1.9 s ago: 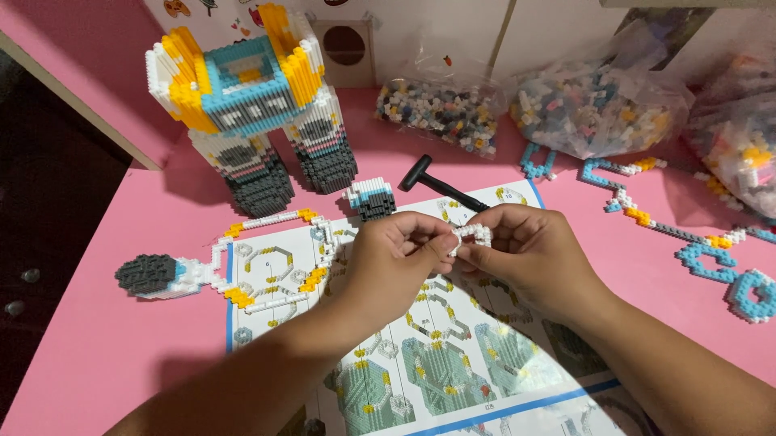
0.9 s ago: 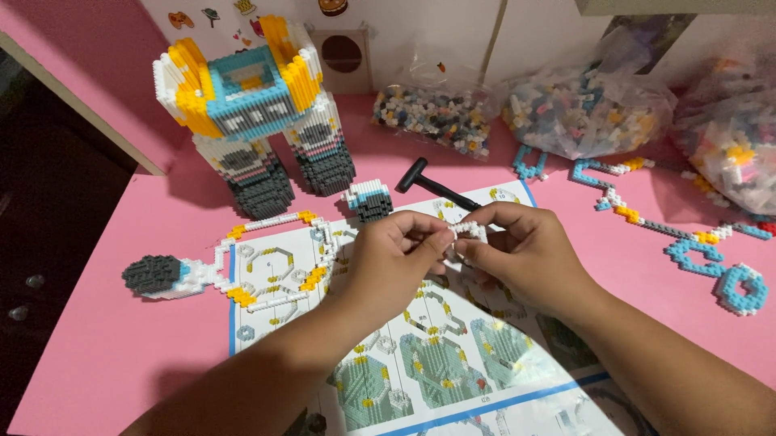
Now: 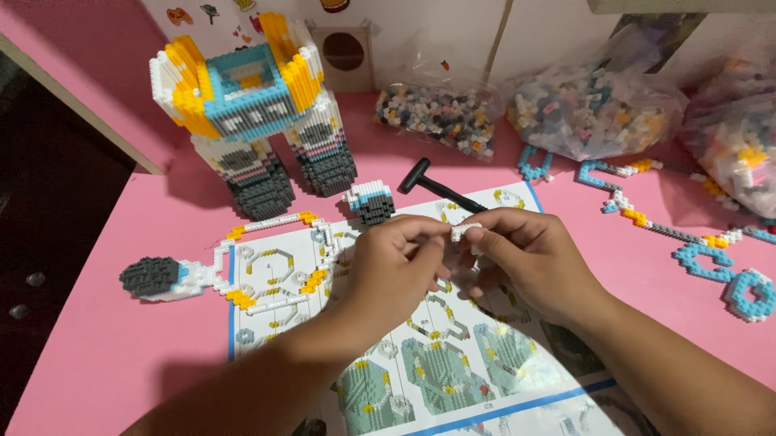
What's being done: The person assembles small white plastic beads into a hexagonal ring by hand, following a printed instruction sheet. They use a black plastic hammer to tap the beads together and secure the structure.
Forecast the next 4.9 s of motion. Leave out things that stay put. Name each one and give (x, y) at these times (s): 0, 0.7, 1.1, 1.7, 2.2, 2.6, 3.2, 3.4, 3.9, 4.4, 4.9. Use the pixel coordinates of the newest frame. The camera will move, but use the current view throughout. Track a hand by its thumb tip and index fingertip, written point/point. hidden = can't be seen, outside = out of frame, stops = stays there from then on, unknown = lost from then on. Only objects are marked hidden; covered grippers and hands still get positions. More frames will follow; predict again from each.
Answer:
small white bead segment: (466, 233) (459, 235) (457, 230) (460, 239) (444, 240) (452, 238) (454, 238) stops
left hand: (439, 246)/(455, 235) (447, 238)/(445, 237) (443, 232)/(441, 234) (447, 238)/(451, 236) (434, 228)/(440, 222) (446, 237)/(452, 235) (446, 240)/(451, 233) (447, 242)/(452, 234) (457, 254)/(465, 260) (443, 246)/(432, 230) (428, 236)/(435, 233)
right hand: (466, 236)/(451, 236) (455, 241)/(454, 233) (459, 242)/(457, 242) (454, 251)/(451, 247) (456, 247)/(454, 227) (457, 248)/(452, 241) (459, 248)/(452, 246) (459, 249)/(454, 248) (464, 240)/(458, 237) (471, 263)/(466, 254) (467, 254)/(463, 237)

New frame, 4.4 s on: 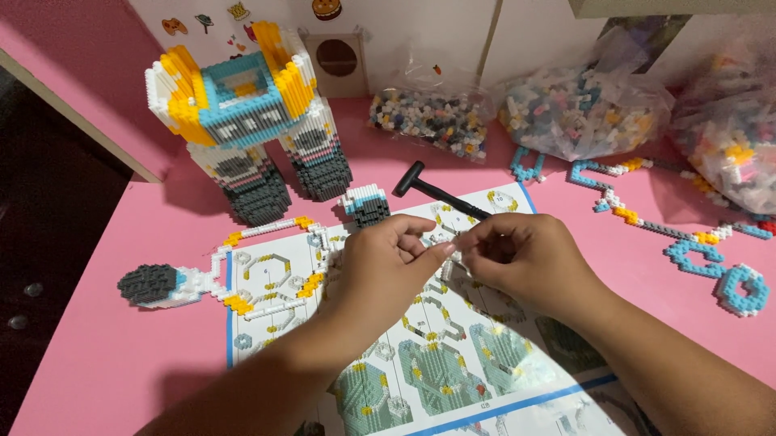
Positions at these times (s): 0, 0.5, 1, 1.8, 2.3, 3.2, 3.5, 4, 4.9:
small white bead segment: (456, 246) (454, 242) (452, 238) (456, 241) (453, 234) (452, 241) (449, 241) (451, 237) (489, 283)
left hand: (440, 246)/(429, 230) (425, 236)/(431, 233) (436, 240)/(442, 242) (447, 245)/(453, 241) (439, 244)/(442, 239) (441, 249)/(448, 234) (441, 248)/(447, 235) (444, 249)/(446, 222) (486, 299)/(496, 251)
right hand: (467, 262)/(463, 253) (464, 253)/(459, 236) (460, 249)/(455, 241) (471, 238)/(461, 232) (463, 243)/(456, 228) (461, 248)/(456, 247) (453, 249)/(450, 248) (458, 242)/(455, 246) (513, 269)/(490, 283)

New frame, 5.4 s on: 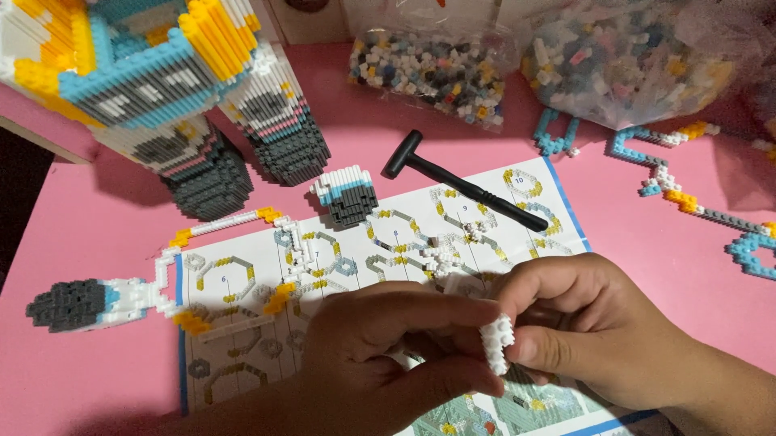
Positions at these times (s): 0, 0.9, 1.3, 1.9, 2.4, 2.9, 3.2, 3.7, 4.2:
small white bead segment: (497, 342) (482, 288) (478, 295) (463, 267) (465, 265) (465, 258) (467, 259) (466, 243) (467, 252)
left hand: (495, 377)/(497, 307) (457, 285)/(472, 270) (477, 290)/(481, 278) (456, 260)/(460, 255) (457, 259)/(464, 257) (449, 260)/(463, 254) (452, 257)/(460, 251) (449, 252)/(459, 239) (457, 252)/(463, 248)
right hand: (510, 348)/(497, 338) (491, 306)/(497, 312) (477, 308)/(485, 321) (466, 275)/(483, 292) (468, 272)/(483, 289) (468, 272)/(469, 281) (466, 274)/(466, 277) (479, 250)/(470, 254) (471, 265)/(467, 270)

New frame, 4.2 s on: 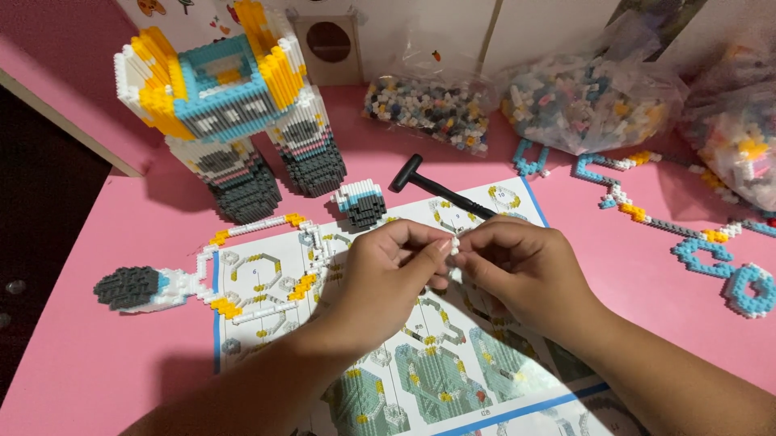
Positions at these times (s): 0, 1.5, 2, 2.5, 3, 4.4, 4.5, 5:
small white bead segment: (455, 246) (452, 255) (453, 247) (457, 257) (454, 258) (465, 242) (459, 246) (468, 237)
left hand: (447, 245)/(452, 244) (445, 257)/(449, 252) (446, 257)/(449, 241) (447, 267)/(450, 239) (447, 268)/(445, 240) (429, 251)/(435, 245) (433, 254)/(434, 247) (373, 212)/(363, 163)
right hand: (458, 255)/(455, 260) (458, 259)/(458, 248) (463, 260)/(457, 256) (468, 265)/(459, 264) (460, 263)/(457, 264) (467, 257)/(469, 243) (464, 261)/(466, 242) (477, 253)/(476, 244)

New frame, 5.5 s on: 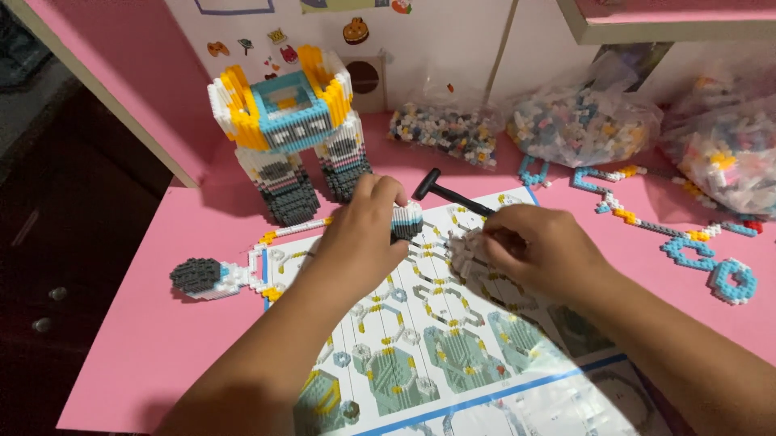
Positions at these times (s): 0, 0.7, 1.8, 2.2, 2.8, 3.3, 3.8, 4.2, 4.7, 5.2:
hollow white, blue and dark gray bead block: (405, 220) (416, 232) (416, 230) (420, 236) (420, 244) (419, 242) (417, 248) (418, 244) (416, 233) (418, 235)
left hand: (396, 251)/(400, 208) (420, 261)/(418, 195) (429, 249)/(423, 221) (425, 253)/(427, 221) (426, 262)/(431, 240) (425, 261)/(433, 232) (422, 266)/(423, 242) (428, 262)/(424, 244) (426, 251)/(419, 230) (426, 254)/(420, 230)
right hand: (488, 238)/(485, 229) (481, 235)/(472, 227) (489, 249)/(475, 233) (475, 260)/(462, 241) (498, 251)/(488, 220) (505, 254)/(506, 232) (528, 245)/(520, 229) (513, 246)/(512, 227) (496, 243)/(494, 232) (508, 236)/(503, 218)

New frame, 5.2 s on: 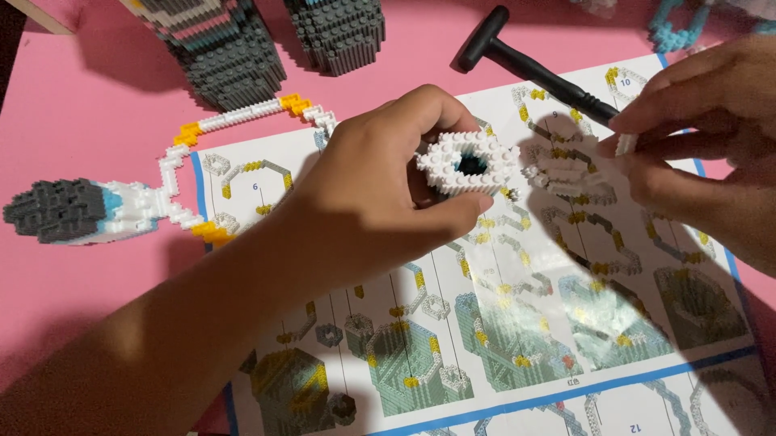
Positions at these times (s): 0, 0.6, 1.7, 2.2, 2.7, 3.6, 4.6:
small white bead segment: (626, 144) (610, 154) (549, 240) (535, 242) (522, 232) hidden hidden
hollow white, blue and dark gray bead block: (468, 165) (476, 172) (499, 245) (499, 245) (493, 241) (497, 229) (491, 220)
left hand: (485, 205)/(469, 151) (491, 214)/(481, 153) (511, 293)/(501, 224) (510, 293)/(501, 224) (477, 285)/(485, 233) (505, 274)/(483, 235) (501, 269)/(483, 223)
right hand: (615, 164)/(613, 130) (601, 182)/(608, 131) (580, 253)/(558, 230) (578, 277)/(536, 242) (562, 288)/(526, 228) (663, 204)/(577, 226) (595, 142)/(674, 186)

